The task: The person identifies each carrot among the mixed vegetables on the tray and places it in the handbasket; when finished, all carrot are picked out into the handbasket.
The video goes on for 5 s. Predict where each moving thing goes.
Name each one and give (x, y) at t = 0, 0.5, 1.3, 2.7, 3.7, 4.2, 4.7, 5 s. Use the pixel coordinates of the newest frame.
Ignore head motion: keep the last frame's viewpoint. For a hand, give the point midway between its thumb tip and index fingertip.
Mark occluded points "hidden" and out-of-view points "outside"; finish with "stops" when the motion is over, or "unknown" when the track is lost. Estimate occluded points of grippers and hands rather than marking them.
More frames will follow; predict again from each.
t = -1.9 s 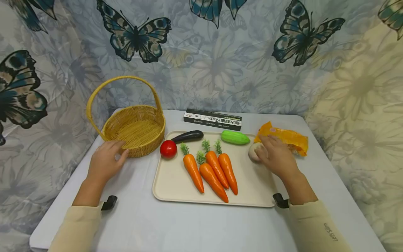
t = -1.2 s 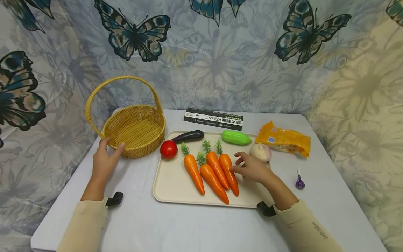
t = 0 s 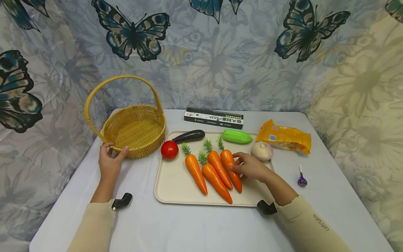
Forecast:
orange carrot with green top: (230, 169) (224, 160) (198, 143) (145, 127) (131, 130) (131, 135) (133, 139) (133, 139)
right hand: (237, 163) (228, 154) (201, 139) (148, 122) (137, 129) (141, 134) (139, 130) (147, 130)

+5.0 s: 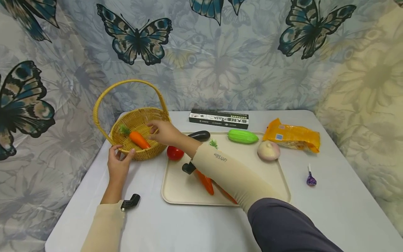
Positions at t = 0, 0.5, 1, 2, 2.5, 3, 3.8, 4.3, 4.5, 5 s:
orange carrot with green top: (222, 163) (222, 163) (222, 163) (228, 170) (227, 168) (212, 153) (176, 142) (159, 129) (153, 127) (145, 126)
right hand: (152, 132) (186, 139) (212, 152) (231, 167) (230, 163) (215, 151) (180, 141) (163, 129) (157, 126) (149, 126)

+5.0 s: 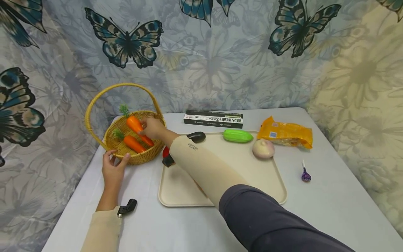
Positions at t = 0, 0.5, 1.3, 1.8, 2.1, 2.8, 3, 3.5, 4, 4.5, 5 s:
orange carrot with green top: (139, 130) (139, 135) (143, 137) stops
orange carrot with green top: (221, 188) (221, 188) (221, 188) (221, 188) (221, 188) (221, 188) (221, 188) (219, 182) (219, 180) (205, 164) (185, 153)
right hand: (143, 129) (144, 134) (146, 136) (160, 135) (172, 142) (213, 161) (218, 167) (222, 176) (222, 176) (209, 162) (189, 150)

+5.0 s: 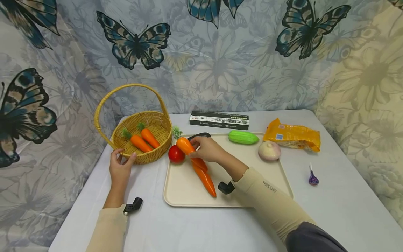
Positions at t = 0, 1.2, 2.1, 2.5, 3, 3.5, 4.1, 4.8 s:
orange carrot with green top: (191, 153) (157, 126) (152, 126) (152, 128) (157, 132) stops
right hand: (195, 150) (160, 123) (158, 122) (158, 124) (161, 121) (188, 133) (206, 158) (208, 171)

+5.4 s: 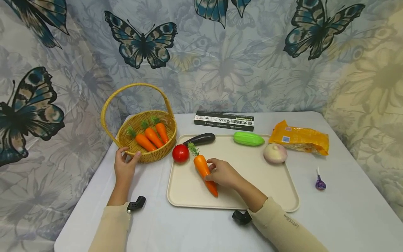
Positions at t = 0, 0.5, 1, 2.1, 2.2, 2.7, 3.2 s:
orange carrot with green top: (205, 174) (196, 162) (186, 151) (157, 131) (153, 131) (147, 127) (149, 132)
right hand: (210, 171) (201, 161) (190, 151) (162, 130) (159, 130) (152, 127) (155, 131)

